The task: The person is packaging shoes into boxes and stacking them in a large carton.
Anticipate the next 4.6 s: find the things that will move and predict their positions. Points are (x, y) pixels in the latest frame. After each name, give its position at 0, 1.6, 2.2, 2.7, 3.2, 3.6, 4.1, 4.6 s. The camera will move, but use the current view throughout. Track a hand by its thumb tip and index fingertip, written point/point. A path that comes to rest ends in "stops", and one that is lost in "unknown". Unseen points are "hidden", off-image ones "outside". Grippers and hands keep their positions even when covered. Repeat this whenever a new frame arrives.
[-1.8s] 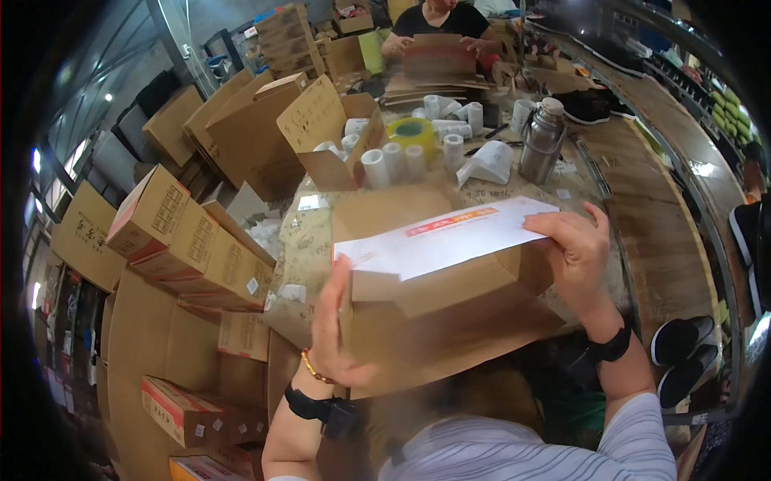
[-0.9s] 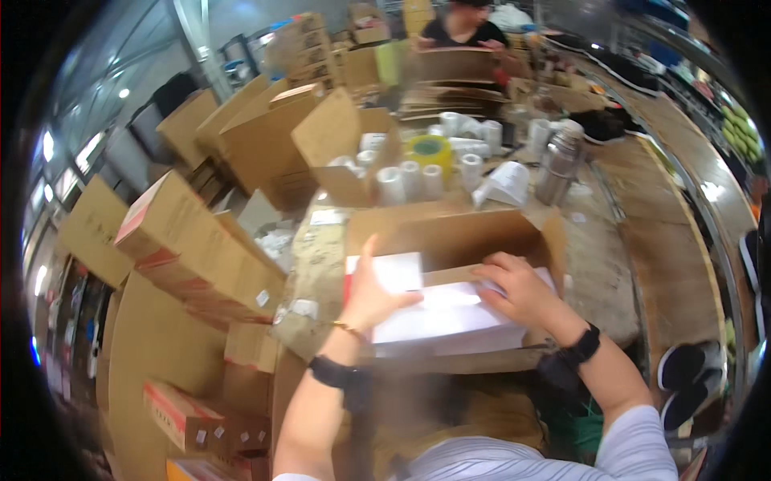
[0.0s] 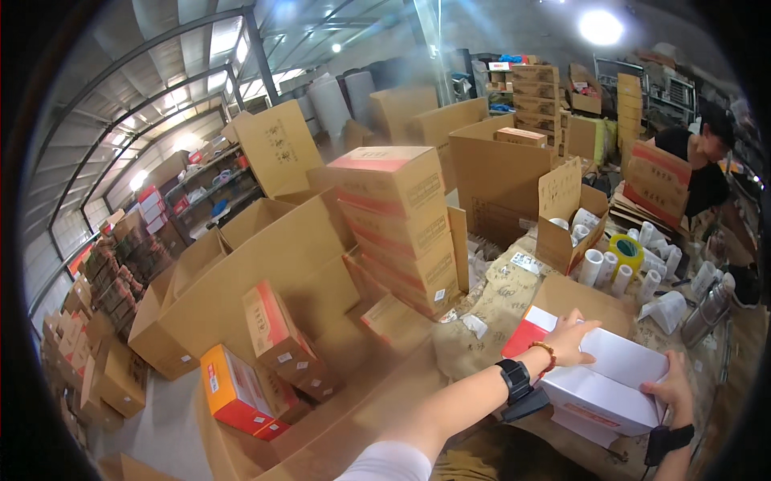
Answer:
orange and white shoe box: (605, 379) (589, 369) (590, 364) (590, 364) (590, 364) (590, 364) (588, 353) (589, 360)
black shoe with white sole edge: hidden hidden (706, 372) (631, 383) (609, 385) (597, 384) stops
black shoe with white sole edge: hidden hidden hidden (665, 437) (643, 418) (583, 352) (580, 356) (590, 360)
left hand: (583, 361)/(595, 314) (574, 382)/(581, 375) (650, 425)/(661, 401) (568, 376)/(592, 360) (560, 377)/(582, 377) (565, 401)/(581, 385) (540, 326)/(554, 302) (551, 340)/(552, 312)

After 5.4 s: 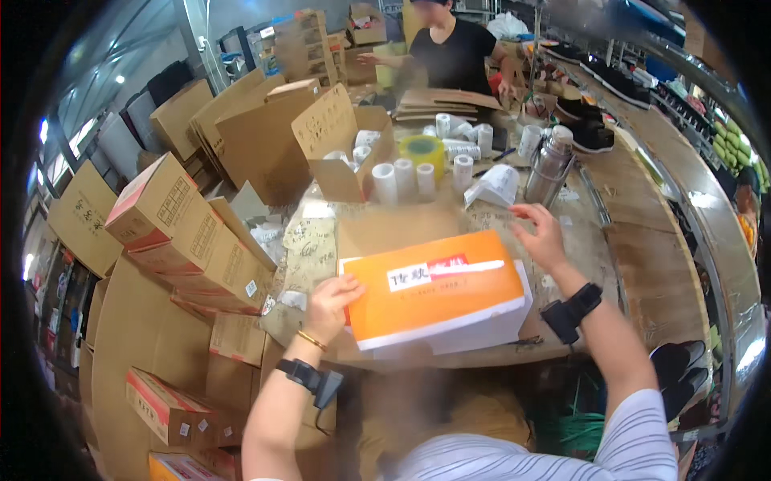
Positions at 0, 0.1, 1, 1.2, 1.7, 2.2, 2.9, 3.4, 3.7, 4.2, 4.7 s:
orange and white shoe box: (434, 292) (422, 292) (427, 324) (351, 343) (143, 479) outside hidden hidden hidden hidden hidden
flat white and red box blank: (404, 231) (404, 231) (404, 231) (404, 231) (404, 231) (404, 231) (428, 299) (436, 296) stops
left hand: (351, 293)/(360, 289) (352, 296)/(359, 289) (385, 334)/(357, 301) (314, 374)/(283, 321) outside outside (327, 412)/(329, 408) (322, 328)/(332, 338) (333, 348)/(349, 348) (371, 316)/(385, 312) (387, 316)/(402, 314)
right hand: (512, 231)/(520, 200) (485, 287)/(469, 241) (541, 280)/(511, 274) (507, 266)/(476, 260) (389, 295)/(381, 278) (391, 297)/(381, 282) (389, 314)/(386, 299) (541, 432)/(538, 431) (507, 479)/(508, 476) (551, 456)/(556, 446) (654, 479)/(672, 471)

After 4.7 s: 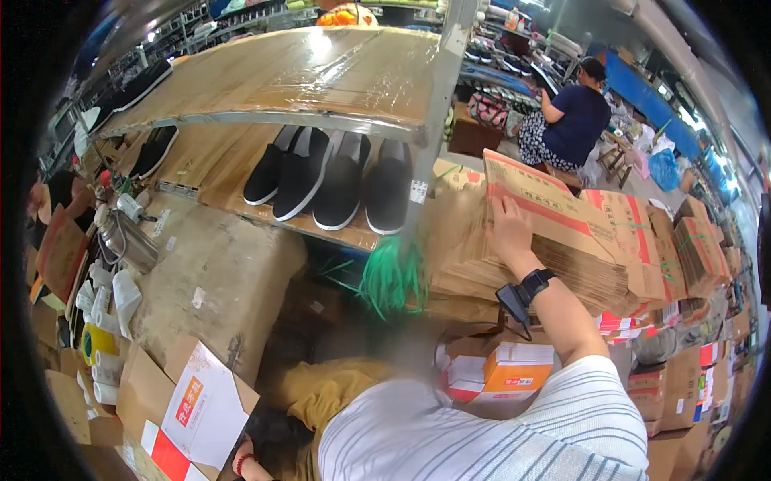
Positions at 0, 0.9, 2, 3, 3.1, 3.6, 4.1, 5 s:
stack of flat brown box blanks: (554, 204) (576, 137) (124, 370) (177, 410) (177, 409) (222, 425) stops
brown shoe box with red stripe: hidden hidden hidden (169, 415) (169, 413) (162, 413) (133, 431) (145, 417)
left hand: (218, 445)/(220, 430) (215, 437)/(220, 421) outside/(261, 468) outside outside outside outside/(128, 469) (149, 444)/(121, 440)
right hand: (493, 220)/(496, 195) (606, 202)/(613, 192) (167, 328)/(160, 328) (253, 362)/(214, 344) (250, 366)/(212, 342) (232, 375)/(204, 332) (164, 320)/(172, 311) (143, 340)/(123, 313)

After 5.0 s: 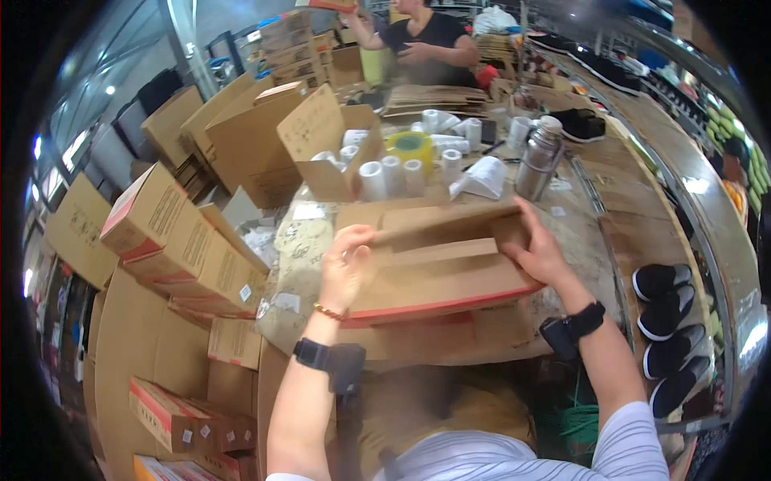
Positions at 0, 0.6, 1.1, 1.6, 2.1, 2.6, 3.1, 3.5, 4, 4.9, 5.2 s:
brown shoe box with red stripe: (436, 265) (471, 258) (457, 259) (433, 250) (435, 255) (435, 255) (437, 260) (430, 270) stops
black slip-on shoe: (661, 280) (661, 280) (659, 279) (613, 286) (571, 291) (442, 267) (442, 267) hidden hidden hidden hidden
black slip-on shoe: (665, 313) (665, 313) (660, 320) (549, 313) (478, 229) (445, 299) (445, 299) hidden hidden hidden hidden
left hand: (389, 263)/(367, 220) (400, 261)/(392, 229) (414, 269)/(403, 238) (412, 300)/(422, 286) (423, 282)/(421, 248) (373, 273)/(368, 251) (370, 265)/(358, 240) (389, 305)/(396, 248) (395, 319)/(408, 253) unknown
right hand: (511, 240)/(520, 205) (543, 255)/(543, 242) (661, 275)/(664, 282) (588, 301)/(567, 287) (558, 294)/(547, 280) (533, 228)/(534, 223) (526, 224)/(523, 217) (491, 301)/(466, 238) (475, 290)/(467, 249) (446, 310)/(439, 278) (438, 305)/(423, 273)

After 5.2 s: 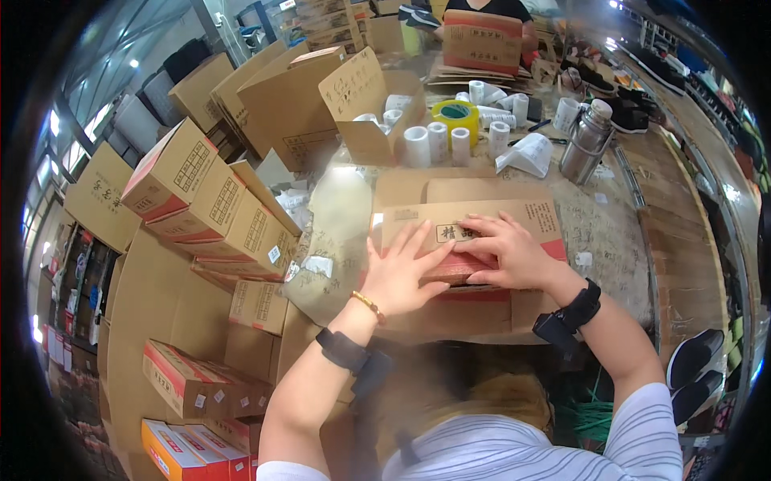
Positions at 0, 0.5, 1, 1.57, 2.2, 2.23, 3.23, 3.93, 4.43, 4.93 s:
brown shoe box with red stripe: (472, 244) (481, 241) (481, 275) (221, 196) (146, 134) stops
brown shoe box with red stripe: hidden hidden hidden (461, 248) (461, 248) (461, 248) (460, 259) (465, 224) (453, 213) (456, 229)
left hand: (440, 286)/(446, 242) (444, 303)/(446, 242) (435, 343)/(447, 301) (316, 277)/(266, 251) (129, 135)/(109, 141) (140, 134)/(113, 134) (364, 299)/(343, 276) (373, 207)/(387, 198) (394, 203)/(352, 170) (397, 216)/(388, 200)
right hand: (474, 280)/(461, 245) (461, 281)/(454, 244) (562, 277)/(577, 218) (480, 247)/(470, 207) (479, 262)/(482, 233) (480, 262)/(483, 233) (536, 316)/(555, 284) (544, 262)/(551, 215) (469, 194)/(487, 198) (515, 202)/(518, 171)

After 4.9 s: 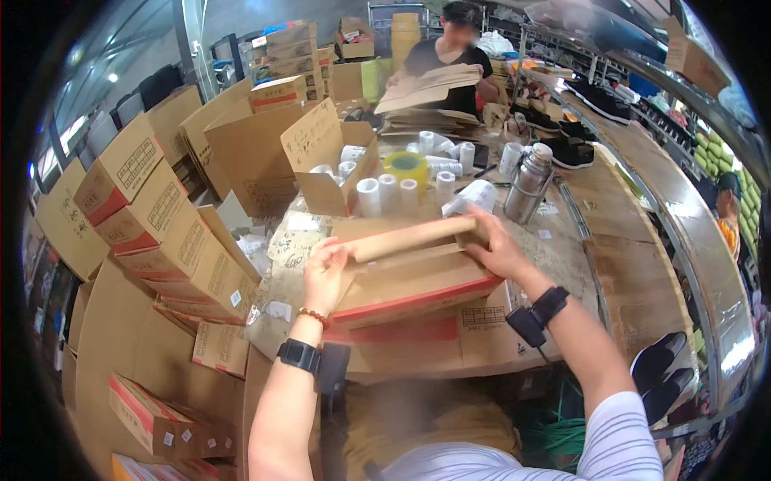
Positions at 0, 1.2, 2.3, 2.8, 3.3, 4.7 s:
brown shoe box with red stripe: (412, 271) (451, 289) (428, 260) (428, 260) (421, 272) (322, 362)
black slip-on shoe: (658, 361) (637, 325) (530, 311) (416, 270) (427, 275) hidden
black slip-on shoe: (666, 391) (644, 355) (480, 244) (429, 300) (435, 306) hidden
left hand: (357, 260)/(349, 245) (406, 288)/(399, 257) (437, 288)/(428, 259) (416, 314)/(423, 315) (355, 282)/(331, 262) (301, 382)/(256, 334)
right hand: (466, 244)/(469, 216) (645, 324)/(643, 325) (537, 312)/(517, 300) (463, 273)/(465, 267) (498, 247)/(501, 239) (499, 246)/(456, 251)

